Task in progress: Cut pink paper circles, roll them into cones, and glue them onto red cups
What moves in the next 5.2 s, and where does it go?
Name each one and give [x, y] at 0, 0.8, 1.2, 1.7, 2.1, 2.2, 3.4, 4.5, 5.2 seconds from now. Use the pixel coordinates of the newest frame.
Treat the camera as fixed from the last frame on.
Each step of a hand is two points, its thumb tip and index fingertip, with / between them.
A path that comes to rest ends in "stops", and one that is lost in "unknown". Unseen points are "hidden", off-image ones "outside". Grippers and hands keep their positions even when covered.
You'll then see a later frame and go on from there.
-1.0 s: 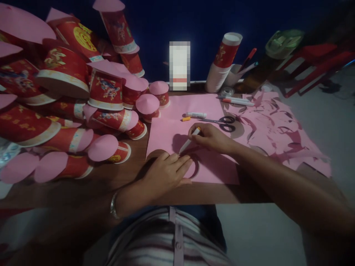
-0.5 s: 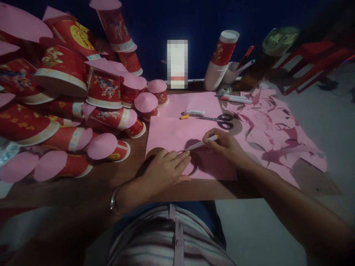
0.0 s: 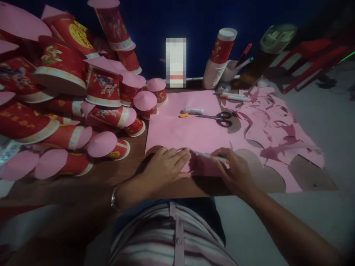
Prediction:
white marker with yellow end: [211, 157] [204, 192] [200, 200] [219, 207] [194, 149] [189, 147] [180, 146] [166, 144] [162, 147]
left hand: [189, 172]/[189, 154] [189, 173]/[189, 153] [189, 174]/[189, 154] [188, 174]/[188, 154] [182, 169]/[180, 164] [183, 167]/[180, 164] [166, 148]/[174, 144] [174, 146]/[173, 144] [169, 149]/[170, 149]
right hand: [214, 158]/[213, 157] [206, 196]/[200, 197] [203, 204]/[197, 203] [222, 211]/[213, 210] [189, 171]/[185, 149] [186, 171]/[180, 148] [188, 170]/[181, 148] unknown

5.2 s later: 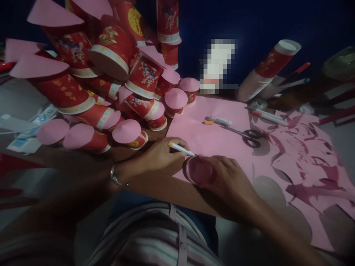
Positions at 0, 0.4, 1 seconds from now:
white marker with yellow end: [181, 149] [172, 166] [177, 194]
left hand: [189, 154]/[189, 153] [180, 167]/[185, 165] [173, 192]/[184, 188]

